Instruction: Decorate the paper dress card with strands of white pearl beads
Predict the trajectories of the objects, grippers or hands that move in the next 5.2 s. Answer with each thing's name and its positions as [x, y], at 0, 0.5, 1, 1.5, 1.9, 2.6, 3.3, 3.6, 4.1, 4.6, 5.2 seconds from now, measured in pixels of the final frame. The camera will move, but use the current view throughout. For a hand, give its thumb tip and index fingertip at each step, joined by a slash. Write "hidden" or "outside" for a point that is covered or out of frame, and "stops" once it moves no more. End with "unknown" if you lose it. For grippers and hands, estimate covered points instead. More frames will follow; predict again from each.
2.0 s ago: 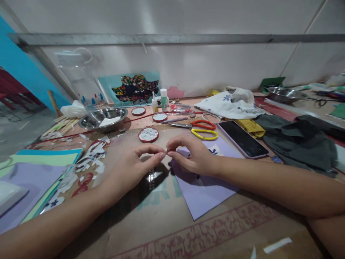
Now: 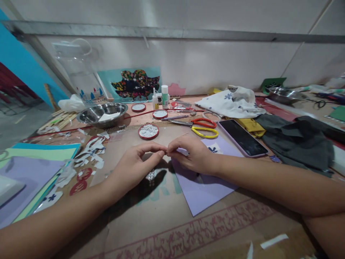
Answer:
left hand: [166, 153]/[169, 154] [167, 153]/[169, 157] [168, 153]/[169, 159] [167, 154]/[169, 156] [167, 154]/[168, 158] [165, 154]/[165, 160] [164, 151]/[166, 160] [168, 153]/[165, 158] [151, 141]/[148, 155] [131, 128]/[133, 124] [158, 169]/[155, 167]
right hand: [168, 152]/[168, 155] [166, 155]/[169, 155] [166, 159]/[169, 157] [167, 153]/[168, 153] [166, 156]/[168, 155] [165, 158]/[165, 156] [168, 155]/[168, 154] [169, 155]/[167, 155] [167, 156]/[167, 155] [167, 154]/[167, 154] [165, 164]/[165, 165]

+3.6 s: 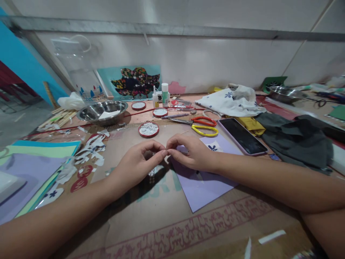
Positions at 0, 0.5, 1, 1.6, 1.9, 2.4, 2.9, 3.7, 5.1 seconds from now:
left hand: [168, 151]/[166, 156] [152, 139]/[149, 153] [131, 125]/[133, 122] [158, 166]/[155, 165] [160, 169]/[156, 166] [160, 169]/[155, 169] stops
right hand: [169, 152]/[167, 152] [167, 153]/[167, 153] [167, 151]/[167, 152] [165, 161]/[165, 163] [165, 165]/[165, 167] [164, 165]/[164, 167] [167, 170]/[165, 174] [167, 170]/[167, 174] [163, 169]/[164, 169]

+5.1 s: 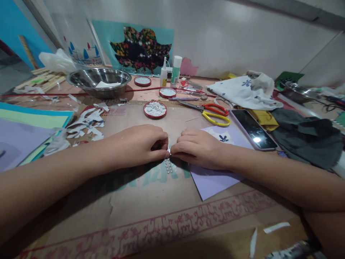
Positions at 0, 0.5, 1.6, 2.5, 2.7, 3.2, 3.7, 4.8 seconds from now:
left hand: [168, 153]/[161, 152] [166, 151]/[161, 152] [164, 153]/[165, 161] [144, 122]/[149, 123] [165, 142]/[163, 140] [169, 149]/[169, 150] [166, 147]/[167, 150] [167, 148]/[165, 150]
right hand: [174, 154]/[172, 154] [173, 156]/[171, 156] [177, 148]/[174, 148] [177, 147]/[174, 146] [176, 147]/[173, 148] [176, 148]/[173, 150] [176, 155]/[173, 155] [178, 155]/[176, 159]

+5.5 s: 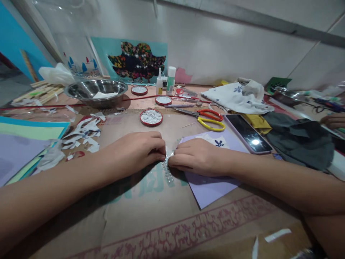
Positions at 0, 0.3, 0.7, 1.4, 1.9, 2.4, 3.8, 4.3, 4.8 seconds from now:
left hand: [163, 156]/[162, 159] [163, 157]/[162, 159] [164, 155]/[163, 159] [167, 159]/[169, 163] [172, 164]/[167, 167] [169, 162]/[168, 166] [147, 110]/[147, 115] unknown
right hand: [173, 164]/[172, 166] [176, 163]/[174, 167] [177, 162]/[173, 167] [180, 167]/[179, 171] [180, 167]/[181, 171] [180, 167]/[181, 172] [178, 166]/[179, 168] [173, 165]/[172, 164] [175, 165]/[173, 163]

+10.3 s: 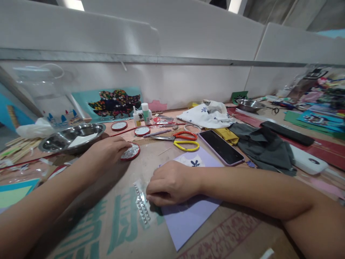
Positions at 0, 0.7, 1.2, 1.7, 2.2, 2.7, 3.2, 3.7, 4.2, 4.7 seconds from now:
left hand: [128, 148]/[133, 148] [128, 149]/[131, 149] [128, 149]/[131, 148] [128, 150]/[129, 151] [130, 148]/[131, 148] [130, 144]/[133, 144] [143, 174]/[145, 158] [143, 172]/[145, 158] [145, 173]/[148, 176] [144, 174]/[142, 181]
right hand: [146, 201]/[154, 197] [146, 200]/[154, 197] [147, 200]/[154, 198] [146, 199]/[154, 197] [146, 200]/[154, 197] [147, 193]/[153, 195] [144, 180]/[137, 175] [146, 173]/[141, 173] [147, 173]/[141, 174] [146, 176]/[144, 176]

